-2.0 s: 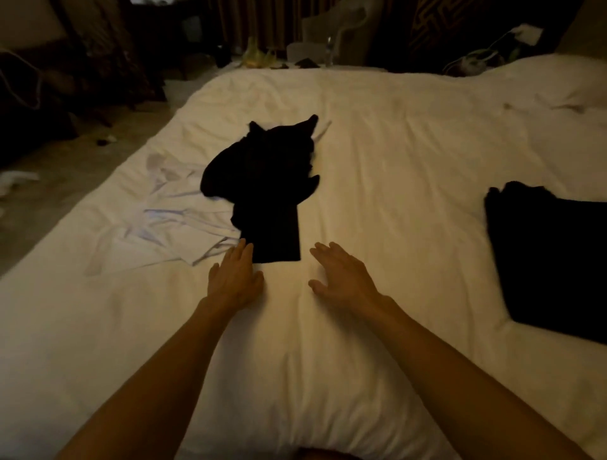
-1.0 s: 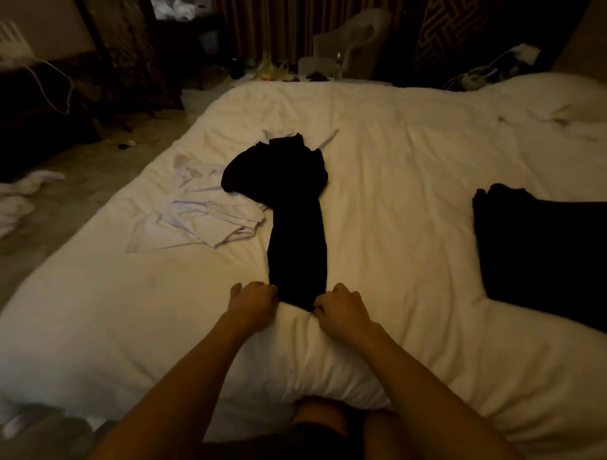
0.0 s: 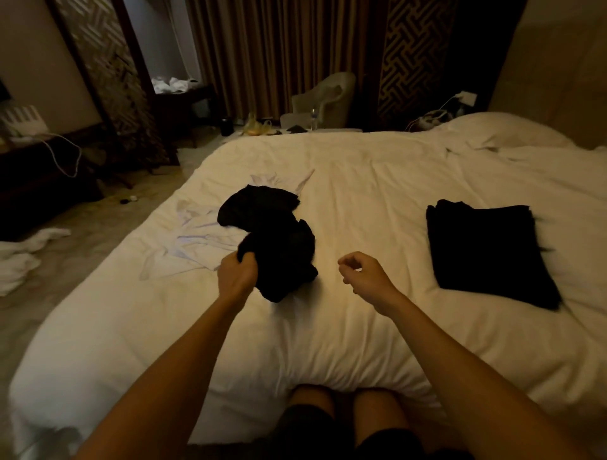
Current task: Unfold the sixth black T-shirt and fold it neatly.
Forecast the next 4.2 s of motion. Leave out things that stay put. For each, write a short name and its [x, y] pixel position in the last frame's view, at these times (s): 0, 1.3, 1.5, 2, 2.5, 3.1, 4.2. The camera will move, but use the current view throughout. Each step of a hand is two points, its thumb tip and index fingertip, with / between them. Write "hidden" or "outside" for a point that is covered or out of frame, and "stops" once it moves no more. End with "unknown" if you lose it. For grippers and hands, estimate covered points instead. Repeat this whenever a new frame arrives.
black T-shirt with white print: [282, 254] [253, 272] [253, 271] [254, 272] [254, 279] [247, 249] [327, 222]
left hand: [248, 250]/[251, 266] [182, 279]/[183, 290] [193, 283]/[184, 274] [216, 272]/[204, 273] [215, 273]/[208, 274] [211, 215]/[205, 218] [221, 67]/[213, 50]
right hand: [341, 265]/[338, 265] [281, 301]/[288, 275] [275, 304]/[280, 274] [279, 263]/[275, 257] [277, 250]/[272, 246] [303, 191]/[303, 188] [455, 64]/[457, 48]

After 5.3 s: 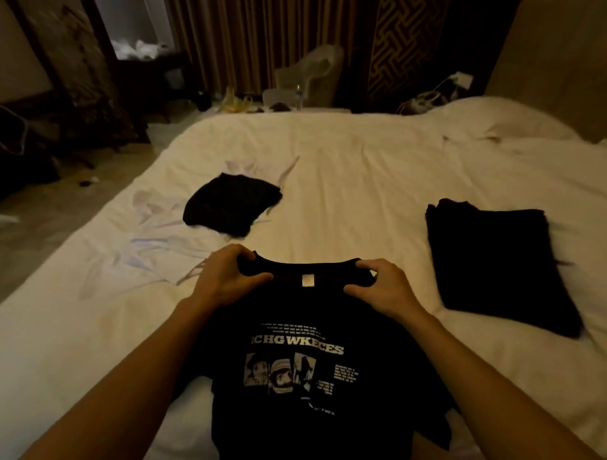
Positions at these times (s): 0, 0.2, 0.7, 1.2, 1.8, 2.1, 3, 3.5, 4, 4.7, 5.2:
black T-shirt with white print: [308, 384] [303, 371] [300, 334] [300, 300] [306, 300] [292, 293] [306, 290] [302, 292] [313, 300] [303, 307] [297, 297]
left hand: [270, 276]/[254, 261] [270, 275]/[255, 262] [267, 249]/[255, 236] [275, 227]/[264, 217] [345, 247]/[341, 242] [396, 305]/[385, 282] [427, 262]/[429, 262] [442, 268]/[431, 266] [342, 250]/[336, 247] [174, 285]/[168, 284] [156, 259]/[155, 260]
right hand: [345, 291]/[357, 265] [334, 292]/[340, 268] [330, 253]/[334, 228] [327, 232]/[330, 213] [397, 242]/[399, 234] [412, 268]/[422, 269] [447, 236]/[449, 234] [439, 235]/[445, 226] [378, 243]/[383, 231] [216, 304]/[205, 289] [188, 280]/[187, 276]

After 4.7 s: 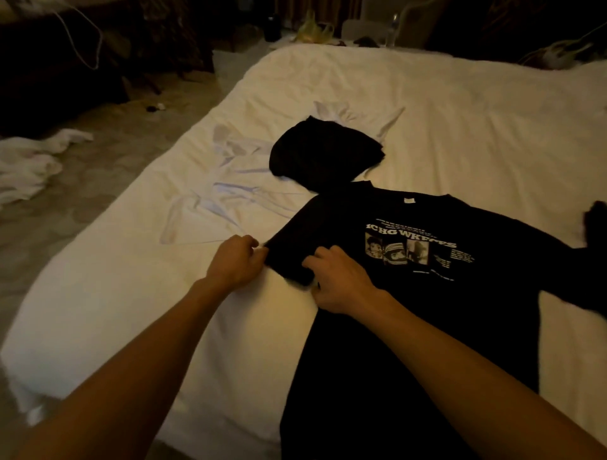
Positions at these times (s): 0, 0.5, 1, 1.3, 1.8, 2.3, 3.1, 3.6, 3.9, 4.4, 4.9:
black T-shirt with white print: [417, 308] [417, 297] [409, 290] [410, 290] [406, 295] [406, 295] [406, 295] [406, 295] [408, 323] [416, 337] [422, 355]
left hand: [265, 248]/[255, 245] [246, 214]/[244, 213] [249, 205]/[252, 201] [250, 208]/[248, 208] [286, 198]/[283, 193] [374, 202]/[362, 190] [386, 216]/[366, 194] [359, 322]/[340, 286] [327, 387]/[297, 376] [283, 446]/[287, 440] [252, 457]/outside
right hand: [315, 284]/[302, 261] [285, 249]/[283, 242] [258, 253]/[255, 252] [262, 255]/[255, 251] [325, 227]/[318, 216] [448, 215]/[453, 208] [445, 221]/[462, 203] [495, 367]/[503, 334] outside outside outside

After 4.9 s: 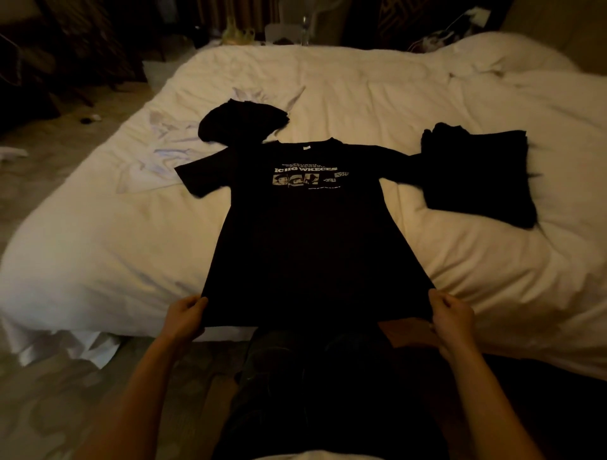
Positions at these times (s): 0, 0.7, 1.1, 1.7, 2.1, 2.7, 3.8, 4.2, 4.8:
black T-shirt with white print: [308, 226] [311, 228] [311, 230] [311, 232] [310, 234] [302, 221] [288, 189] [301, 181] [312, 196]
left hand: [202, 301]/[210, 310] [187, 297]/[201, 291] [203, 300]/[204, 292] [199, 305]/[199, 298] [202, 311]/[205, 305] [184, 245]/[182, 237] [179, 153]/[176, 157] [233, 111]/[232, 118] [271, 161]/[266, 154]
right hand: [431, 291]/[426, 306] [439, 294]/[435, 292] [431, 302]/[435, 298] [439, 306]/[438, 299] [433, 313]/[431, 307] [306, 240]/[308, 229] [199, 172]/[200, 172] [257, 147]/[257, 152] [271, 176]/[274, 170]

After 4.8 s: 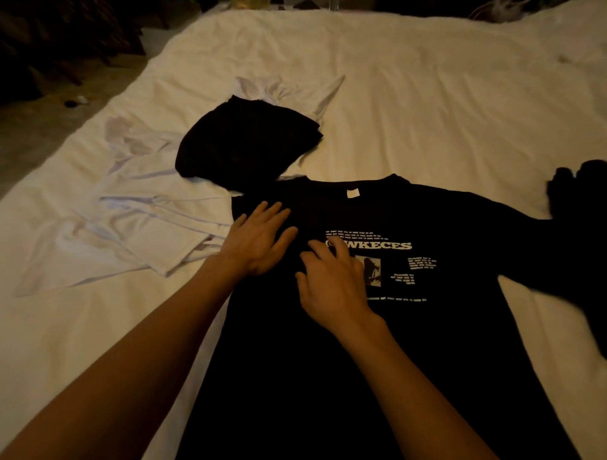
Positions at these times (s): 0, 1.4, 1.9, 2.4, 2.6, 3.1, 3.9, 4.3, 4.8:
black T-shirt with white print: [370, 313] [361, 318] [361, 310] [374, 309] [353, 309] [349, 320] stops
left hand: [294, 226]/[286, 206] [568, 232]/[575, 216] [567, 212]/[571, 211] [434, 161]/[446, 160] [373, 176]/[384, 160] [399, 238]/[386, 209] [366, 346]/[341, 291] outside/[188, 455] outside
right hand: [296, 268]/[300, 248] [582, 294]/[600, 320] [587, 290]/[600, 300] [485, 248]/[491, 246] [425, 267]/[422, 251] [418, 243]/[436, 223] [495, 390]/[517, 331] outside outside

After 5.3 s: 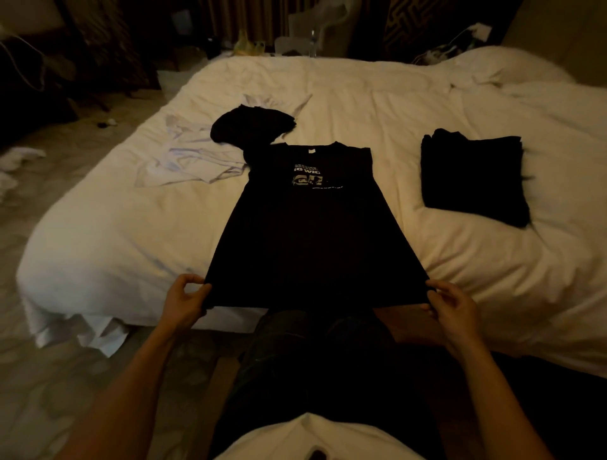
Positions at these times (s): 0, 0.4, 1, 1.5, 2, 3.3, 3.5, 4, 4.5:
black T-shirt with white print: [313, 224] [315, 227] [314, 222] [315, 210] [316, 212] [314, 216] [315, 204] [316, 193] [315, 196]
left hand: [207, 285]/[204, 286] [195, 303]/[204, 298] [185, 292]/[194, 266] [196, 212]/[197, 206] [225, 162]/[226, 160] [251, 150]/[241, 149] [250, 164]/[241, 168] [247, 185]/[245, 192] [236, 191]/[230, 194]
right hand: [431, 295]/[428, 286] [441, 306]/[433, 299] [442, 289]/[443, 272] [441, 223]/[443, 218] [417, 161]/[416, 164] [374, 159]/[384, 161] [379, 175]/[383, 182] [390, 191]/[390, 192] [398, 195]/[400, 193]

